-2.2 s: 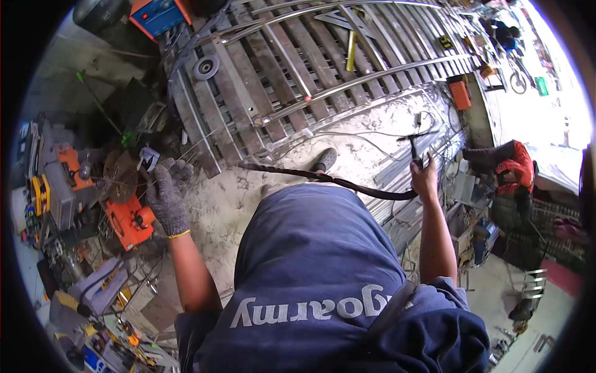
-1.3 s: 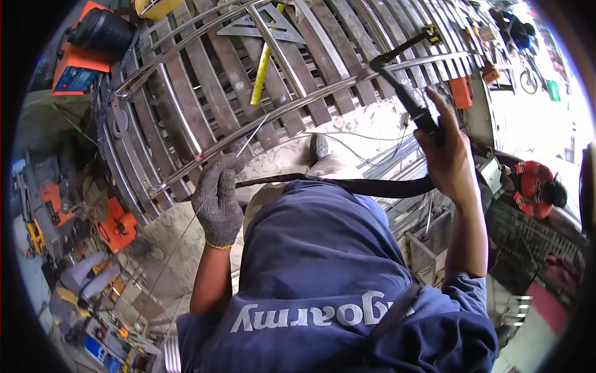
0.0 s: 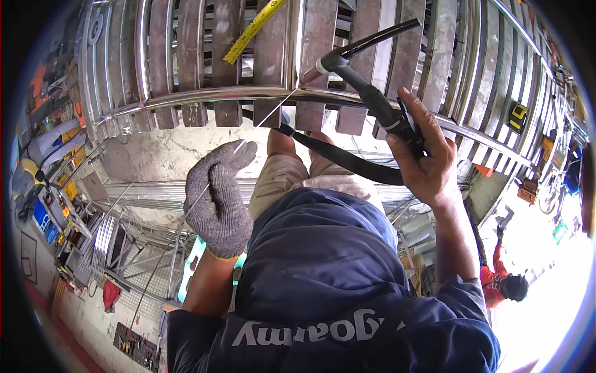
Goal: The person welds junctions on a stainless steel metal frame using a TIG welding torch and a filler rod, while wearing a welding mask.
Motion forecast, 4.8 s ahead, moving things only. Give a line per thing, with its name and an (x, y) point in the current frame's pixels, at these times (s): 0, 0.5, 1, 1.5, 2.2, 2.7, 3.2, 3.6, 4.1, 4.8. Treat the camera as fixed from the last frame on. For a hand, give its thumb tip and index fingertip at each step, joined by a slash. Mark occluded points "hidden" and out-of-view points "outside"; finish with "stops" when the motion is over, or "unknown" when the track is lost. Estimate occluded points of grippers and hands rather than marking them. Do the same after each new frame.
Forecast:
black TIG welding torch: (372, 98) (383, 92) (398, 74) (400, 63) (401, 59) (402, 63) (402, 67) (404, 73) (343, 124) (379, 102)
black sleeved torch cable: (335, 155) (323, 166) (357, 167) (330, 156) (315, 148) (316, 147) (326, 152) (353, 166) (335, 153) (353, 150)
long thin filler rod: (207, 187) (46, 246) (40, 103) hidden hidden hidden hidden hidden hidden hidden
short thin filler rod: hidden hidden hidden hidden hidden hidden hidden (115, 88) (267, 123) (269, 119)
left hand: (222, 165)/(232, 149) (105, 195)/(119, 189) (75, 71)/(75, 73) unknown
right hand: (392, 137)/(405, 89) (395, 128)/(412, 87) (393, 112)/(422, 84) (388, 96)/(405, 94) (389, 91)/(404, 93) (390, 90)/(406, 94) (389, 96)/(413, 94) (409, 123)/(441, 83) (365, 168)/(394, 121) (391, 147)/(416, 101)

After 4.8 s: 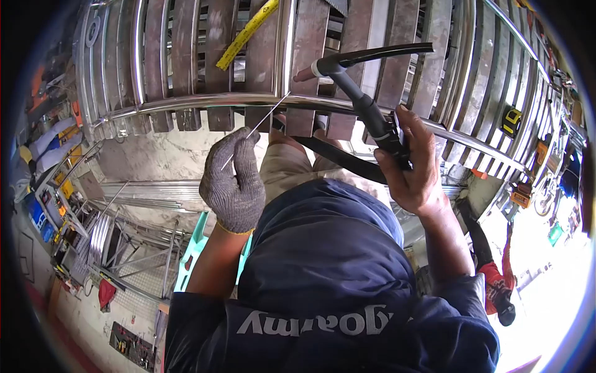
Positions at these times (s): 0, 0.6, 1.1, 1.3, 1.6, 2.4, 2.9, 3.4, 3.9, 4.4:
black TIG welding torch: (367, 109) (356, 110) (354, 111) (355, 112) (356, 109) (353, 112) (353, 113) stops
black sleeved torch cable: (340, 157) (330, 155) (327, 156) stops
right hand: (378, 154)/(404, 109) (376, 151)/(384, 101) (375, 149)/(379, 103) (373, 151)/(373, 105) (376, 151)/(387, 103) (374, 153)/(383, 103) (372, 155)/(379, 107) (375, 155)/(382, 109) (374, 157)/(381, 111) (371, 157)/(375, 111)

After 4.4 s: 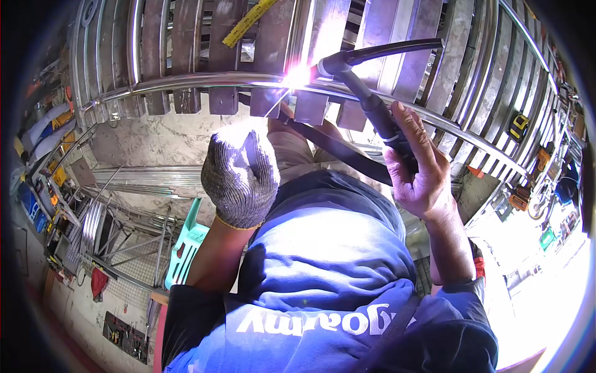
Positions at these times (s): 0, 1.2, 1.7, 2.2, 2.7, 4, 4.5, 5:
black TIG welding torch: (373, 107) (372, 109) (375, 108) (370, 110) (370, 111) (401, 112) (423, 131) (342, 172)
black sleeved torch cable: (342, 152) (339, 153) (338, 153) (337, 150) (337, 152) (340, 159) (360, 187) (260, 189)
short thin filler rod: (276, 105) (272, 102) (268, 102) (264, 101) (263, 96) (207, 99) hidden hidden
left hand: (253, 131)/(250, 124) (252, 127)/(243, 122) (246, 122)/(239, 116) (239, 119)/(237, 112) (239, 111)/(234, 107) (234, 93)/(226, 88) (229, 86)/(206, 80) (229, 72)/(222, 60)
right hand: (389, 151)/(400, 103) (388, 151)/(405, 106) (391, 150)/(409, 106) (385, 151)/(394, 107) (388, 152)/(401, 108) (402, 156)/(441, 117) (406, 187)/(458, 149) (317, 218)/(368, 207)

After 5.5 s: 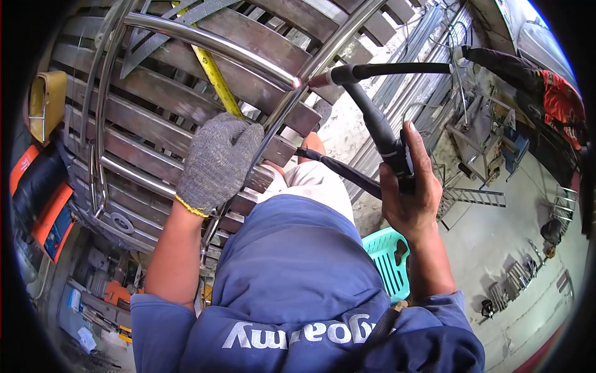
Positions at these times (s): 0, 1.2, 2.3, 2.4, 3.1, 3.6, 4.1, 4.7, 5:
black TIG welding torch: (374, 121) (358, 129) (363, 131) (358, 131) (361, 133) (353, 135) (354, 135) (348, 140) (348, 139)
black sleeved torch cable: (345, 172) (327, 186) (325, 185) (325, 186) (322, 188) (319, 189) (318, 188) (312, 190) (312, 191)
short thin filler rod: hidden (267, 116) (269, 110) (270, 109) (270, 107) (270, 106) (267, 104) stops
left hand: (258, 136)/(253, 132) (256, 134)/(252, 130) (246, 130)/(250, 119) (246, 129)/(249, 119) (246, 126)/(244, 116) (241, 130)/(246, 114) (249, 114)/(236, 121) (248, 113)/(234, 115) (246, 108)/(228, 116)
right hand: (387, 165)/(409, 125) (368, 172)/(383, 129) (369, 173)/(395, 132) (368, 171)/(393, 134) (364, 176)/(397, 135) (363, 175)/(380, 139) (362, 176)/(385, 140) (354, 180)/(373, 143) (355, 180)/(380, 145)

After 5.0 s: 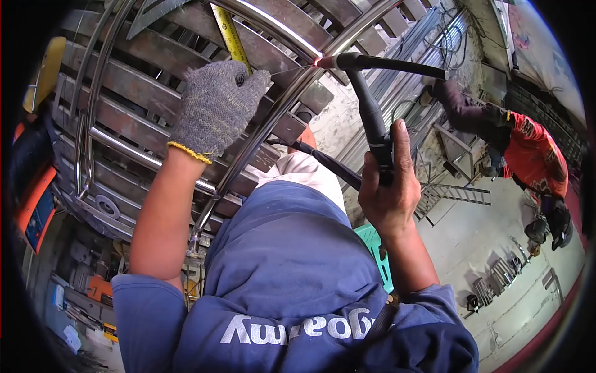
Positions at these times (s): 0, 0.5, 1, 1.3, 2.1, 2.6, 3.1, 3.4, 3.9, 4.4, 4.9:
black TIG welding torch: (371, 114) (367, 114) (372, 114) (365, 116) (364, 117) (357, 117) (360, 116) (358, 116) (359, 117) (349, 118) (365, 128)
black sleeved torch cable: (332, 164) (327, 166) (323, 170) (320, 171) (318, 174) (314, 173) (313, 175) (313, 175) (309, 178) (306, 177) (308, 186)
short thin filler rod: (286, 71) (285, 70) (284, 70) (286, 69) (286, 68) (285, 67) (287, 68) (288, 68) (286, 67) (286, 67) (275, 62)
left hand: (266, 76)/(242, 84) (265, 76)/(242, 80) (266, 72)/(240, 79) (266, 72)/(238, 78) (267, 72)/(241, 75) (256, 77)/(250, 74) (268, 70)/(239, 68) (264, 71)/(242, 71) (266, 69)/(241, 71) (264, 67)/(243, 71) (257, 65)/(241, 74)
right hand: (372, 156)/(404, 120) (369, 156)/(396, 118) (368, 158)/(403, 123) (368, 155)/(396, 120) (364, 158)/(394, 122) (360, 158)/(378, 122) (363, 158)/(391, 123) (360, 161)/(380, 124) (363, 159)/(391, 125) (354, 159)/(369, 124) (357, 174)/(427, 155)

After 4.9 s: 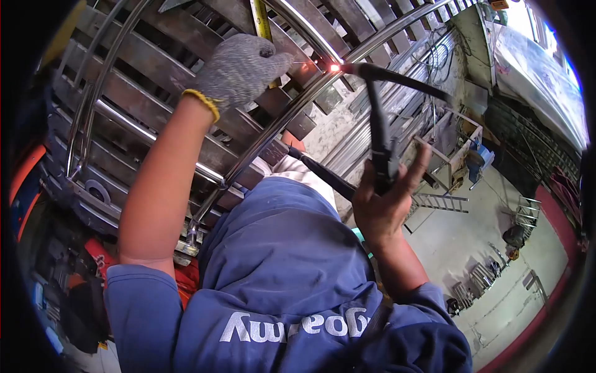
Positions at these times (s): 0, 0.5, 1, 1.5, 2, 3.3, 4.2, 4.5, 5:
black TIG welding torch: (379, 126) (429, 134) (433, 121) (438, 110) (433, 109) (511, 128) hidden (566, 256) (522, 245)
black sleeved torch cable: (326, 173) (355, 173) (392, 141) (422, 135) (425, 130) (381, 208) (433, 265) (447, 264) (393, 240)
short thin filler rod: (303, 62) (172, 94) (287, 154) hidden hidden hidden hidden hidden hidden
left hand: (288, 61)/(267, 68) (166, 132)/(175, 126) (292, 183)/(299, 181) (381, 207)/(379, 202) (391, 217)/(387, 210) (278, 211)/(275, 203) (245, 212)/(241, 205) (235, 251)/(226, 248) (214, 262)/(207, 258)
right hand: (367, 166)/(429, 149) (416, 153)/(442, 146) (425, 127)/(431, 130) (432, 116)/(435, 115) (429, 113)/(427, 120) (502, 149)/(511, 140) unknown

